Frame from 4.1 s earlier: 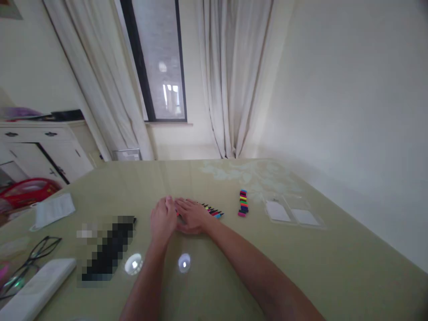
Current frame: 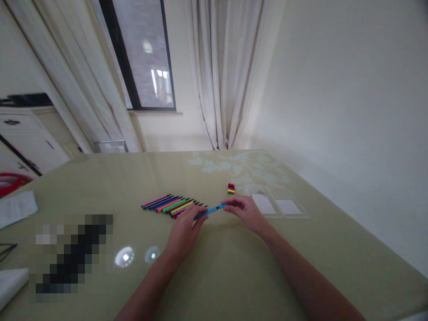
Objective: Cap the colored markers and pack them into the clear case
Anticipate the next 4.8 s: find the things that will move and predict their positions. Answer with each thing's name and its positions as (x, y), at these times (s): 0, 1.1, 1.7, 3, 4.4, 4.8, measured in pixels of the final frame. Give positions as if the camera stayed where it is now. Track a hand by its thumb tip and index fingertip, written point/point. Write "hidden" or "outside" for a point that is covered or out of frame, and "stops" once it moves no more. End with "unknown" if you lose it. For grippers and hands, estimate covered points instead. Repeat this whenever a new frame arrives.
light blue marker: (207, 212) (217, 239) (219, 251) stops
light blue cap: (221, 207) (231, 235) (237, 246) stops
red marker: (197, 212) (197, 212) (195, 212) (211, 209) (213, 214) (214, 224)
red cap: (231, 185) (231, 185) (233, 180) (236, 201) (228, 208) (224, 216)
left hand: (206, 215)/(208, 211) (214, 241)/(217, 238) (198, 214)/(202, 214) (205, 213)/(208, 212) (210, 216)/(212, 215) (215, 226)/(217, 227)
right hand: (223, 208)/(221, 204) (235, 185)/(232, 186) (234, 180)/(232, 182) (238, 204)/(240, 200) (225, 212)/(225, 208) (225, 215)/(224, 211)

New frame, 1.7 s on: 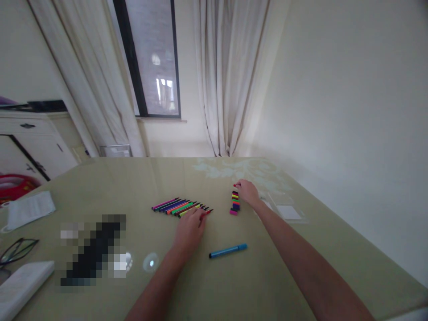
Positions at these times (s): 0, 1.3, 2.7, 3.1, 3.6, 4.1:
red marker: (204, 214) (221, 210) (222, 214) (222, 224) (225, 238) (224, 242)
red cap: (236, 185) (242, 204) (234, 211) (230, 218) (235, 235) (237, 237)
left hand: (205, 217)/(208, 217) (212, 215)/(214, 214) (216, 218)/(218, 217) (221, 228)/(222, 229) (223, 240)/(222, 239) (195, 215)/(195, 213)
right hand: (237, 186)/(235, 188) (243, 208)/(244, 204) (231, 215)/(230, 212) (231, 218)/(229, 214) (239, 190)/(237, 191) (238, 191)/(237, 193)

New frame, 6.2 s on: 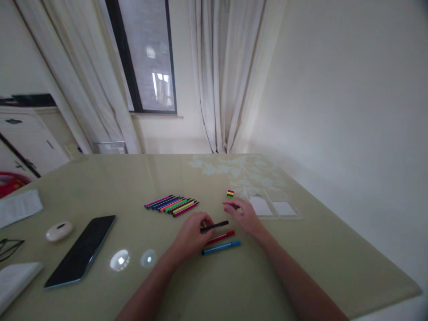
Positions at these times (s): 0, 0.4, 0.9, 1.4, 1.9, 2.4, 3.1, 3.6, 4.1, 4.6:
magenta marker: (186, 210) (186, 210) (190, 207) (198, 208) (204, 209) (208, 212) (208, 220) (209, 232) stops
magenta cap: (231, 191) (231, 191) (226, 196) (222, 204) (222, 204) (220, 209) (219, 215) (223, 226) stops
yellow marker: (183, 208) (183, 208) (183, 208) (183, 208) (183, 208) (183, 208) (183, 208) (183, 208) (190, 210) (194, 208)
left hand: (213, 229)/(212, 227) (215, 234)/(213, 231) (187, 211)/(189, 209) (196, 211)/(197, 210) (202, 212)/(202, 209) (204, 214)/(206, 212) (208, 222)/(208, 222) (201, 215)/(204, 217) (186, 211)/(187, 211) (190, 209)/(191, 210)
right hand: (225, 205)/(222, 205) (234, 190)/(232, 193) (226, 198)/(225, 197) (222, 205)/(219, 203) (222, 205)/(219, 202) (220, 209)/(216, 206) (221, 209)/(218, 207) (233, 190)/(232, 194) (235, 191)/(234, 193) (232, 191)/(227, 187)

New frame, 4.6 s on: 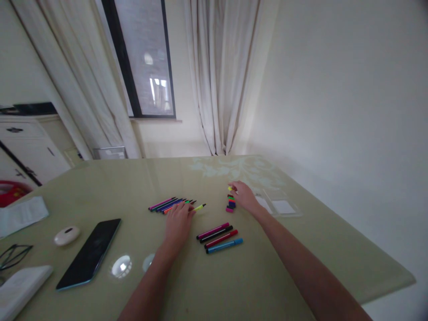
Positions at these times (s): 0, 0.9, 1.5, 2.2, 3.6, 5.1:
yellow marker: (197, 209) (211, 205) (211, 206) (216, 211) (211, 227) (211, 227)
yellow cap: (231, 188) (236, 201) (233, 202) (228, 209) (223, 223) (223, 223)
brown marker: (184, 207) (184, 207) (184, 207) (184, 207) (190, 209) (209, 211)
brown cap: (230, 195) (230, 195) (230, 195) (230, 195) hidden (223, 208)
left hand: (193, 210)/(193, 212) (205, 208)/(207, 209) (206, 209)/(208, 210) (212, 214)/(215, 214) (185, 212)/(185, 212) (210, 214)/(210, 214)
right hand: (233, 192)/(228, 188) (237, 204)/(238, 202) (232, 206)/(230, 196) (225, 214)/(225, 208) (236, 198)/(236, 202) (226, 208)/(225, 207)

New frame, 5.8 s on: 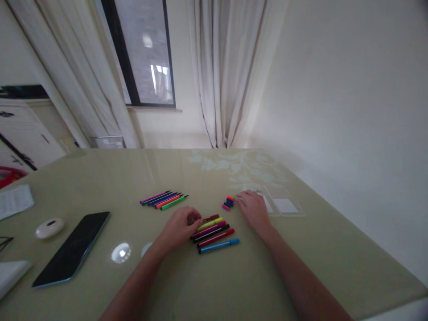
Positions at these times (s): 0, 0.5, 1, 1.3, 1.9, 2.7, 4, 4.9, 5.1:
green marker: (173, 202) (181, 201) (193, 202) (203, 205) (207, 208) (206, 218) (202, 221) stops
green cap: (235, 197) (233, 194) (225, 199) (223, 200) (219, 206) (215, 215) stops
orange marker: (168, 202) (168, 202) (168, 202) (168, 202) (168, 202) (168, 202) (205, 204) stops
orange cap: (230, 198) (230, 198) (230, 198) (230, 198) (230, 198) (230, 198) (224, 203) (219, 208) (219, 205)
left hand: (203, 220)/(201, 221) (176, 206)/(176, 204) (190, 204)/(191, 205) (200, 208)/(201, 208) (204, 211)/(205, 211) (203, 216)/(203, 220) (199, 206)/(202, 206) (202, 209)/(207, 208) (202, 209)/(204, 210)
right hand: (238, 197)/(236, 197) (233, 196)/(232, 195) (226, 201)/(224, 198) (225, 202)/(223, 200) (220, 207)/(218, 208) (236, 198)/(232, 195) (224, 204)/(222, 201) (220, 207)/(218, 206) (231, 196)/(226, 195)

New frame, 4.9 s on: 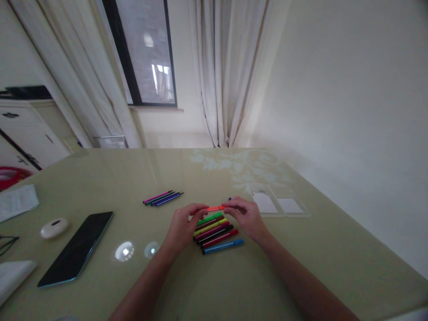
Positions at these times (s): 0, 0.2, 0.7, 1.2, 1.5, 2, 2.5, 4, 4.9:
orange marker: (212, 209) (209, 208) (205, 219) stops
orange cap: (223, 208) (222, 205) (214, 213) stops
dark blue marker: (169, 200) (169, 200) (169, 200) (187, 201) (201, 205) (203, 206) (208, 209) (197, 215) (197, 215)
dark blue cap: (231, 199) (231, 199) (231, 199) (239, 198) (234, 196) (227, 202) (222, 206) (208, 208) (208, 208)
dark purple marker: (164, 199) (164, 199) (164, 199) (164, 199) (164, 199) (164, 199) (164, 199) (167, 197) (199, 202)
left hand: (206, 209)/(210, 208) (205, 209)/(207, 210) (192, 205)/(194, 208) (181, 204)/(182, 204) (200, 207)/(201, 203) (203, 208)/(204, 205) (206, 211)/(208, 209) (166, 201)/(161, 196) (196, 203)/(195, 202)
right hand: (224, 208)/(221, 206) (234, 196)/(229, 195) (237, 201)/(231, 201) (242, 201)/(240, 203) (235, 199)/(233, 196) (229, 204)/(226, 200) (227, 206)/(223, 203) (238, 206)/(235, 205) (231, 199)/(227, 199)

